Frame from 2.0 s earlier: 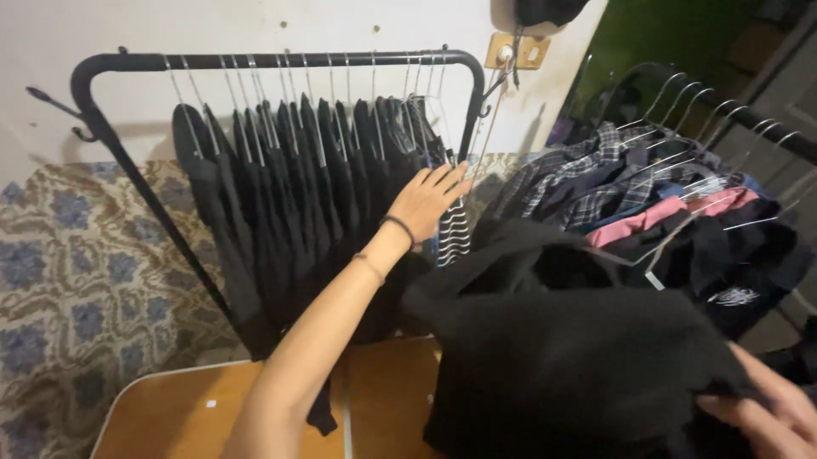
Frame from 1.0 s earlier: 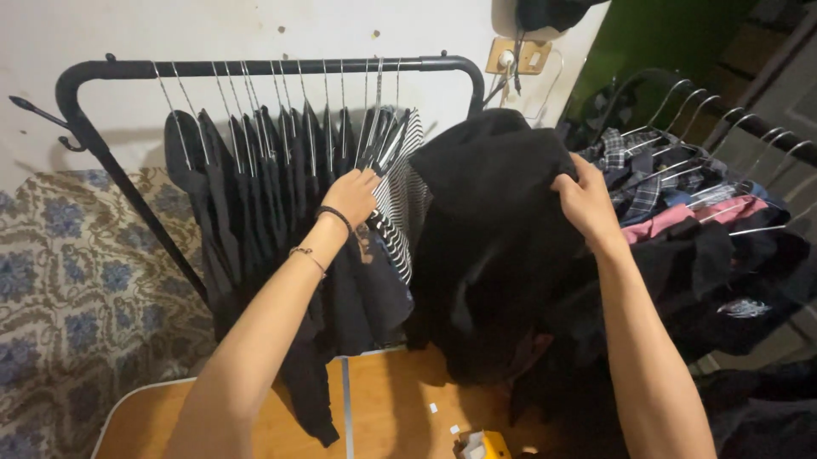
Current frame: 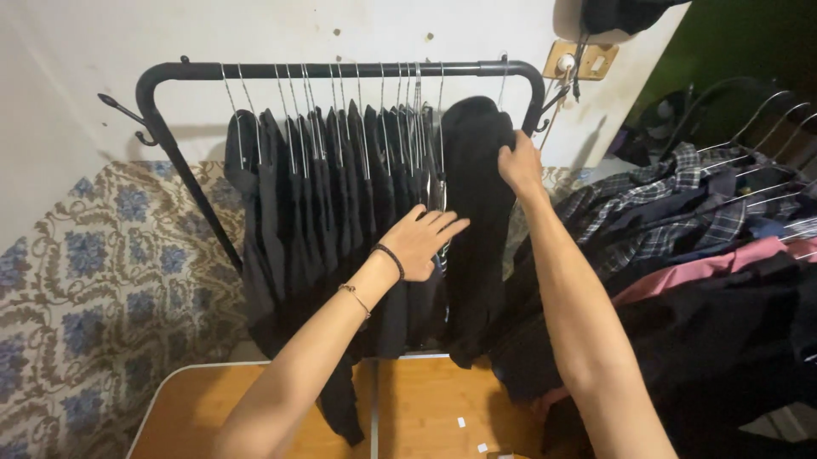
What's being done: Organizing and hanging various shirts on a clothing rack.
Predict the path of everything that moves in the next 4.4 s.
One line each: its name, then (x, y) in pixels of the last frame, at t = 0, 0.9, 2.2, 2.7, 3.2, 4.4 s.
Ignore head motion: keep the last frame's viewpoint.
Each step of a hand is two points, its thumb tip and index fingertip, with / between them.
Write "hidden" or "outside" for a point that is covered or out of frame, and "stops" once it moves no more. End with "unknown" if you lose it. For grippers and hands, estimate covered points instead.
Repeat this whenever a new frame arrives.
black hoodie on hanger: (479, 223) (468, 201) (485, 199) stops
thin-striped long-sleeve shirt: (442, 210) (442, 210) (446, 219) (448, 224) (450, 234) (454, 248)
left hand: (425, 258)/(463, 217) (421, 239)/(433, 196) (397, 242)/(413, 202) (402, 261)/(406, 252) (410, 294)/(426, 284) (213, 189)/(208, 182)
right hand: (506, 147)/(513, 130) (497, 146)/(506, 127) (470, 168)/(478, 176) (472, 268)/(473, 264) (470, 333)/(470, 332) (452, 434)/(448, 430)

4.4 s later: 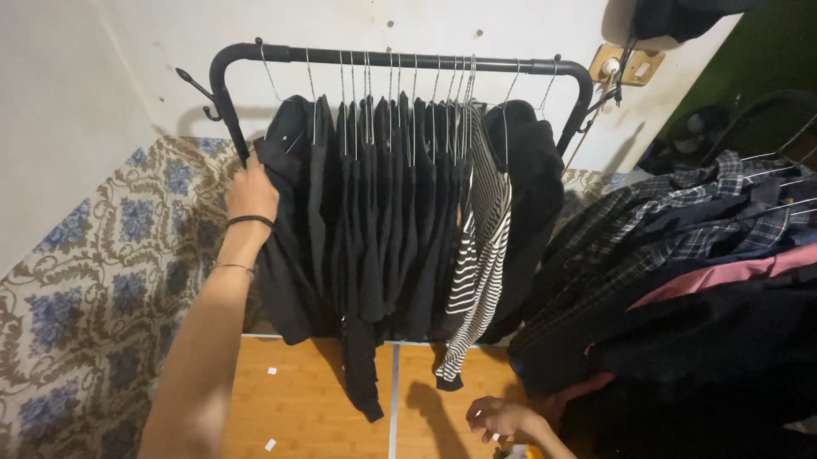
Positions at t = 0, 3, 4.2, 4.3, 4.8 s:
black collared shirt on hanger: (287, 223) hidden (655, 358) (651, 361) (718, 401)
right hand: (474, 428)/(469, 423) (534, 230)/(570, 180) (815, 270)/outside (811, 306)/outside outside

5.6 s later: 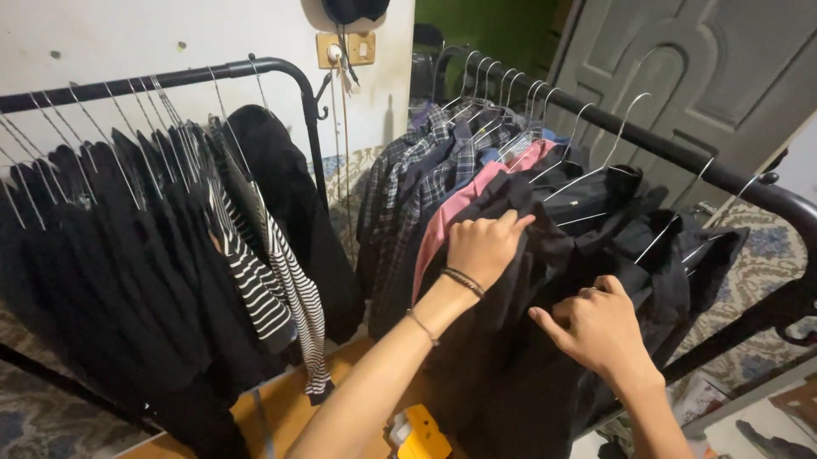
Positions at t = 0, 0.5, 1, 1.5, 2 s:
black collared shirt on hanger: (543, 280) (550, 281) (523, 298) (509, 301) hidden
left hand: (532, 219)/(510, 233) (542, 229)/(521, 240) (504, 303)/(497, 293) (313, 395)/(317, 385) (15, 300)/(5, 290)
right hand: (534, 315)/(560, 324) (531, 314)/(558, 323) (508, 305)/(530, 298) (419, 336)/(437, 332) (351, 431)/(355, 413)

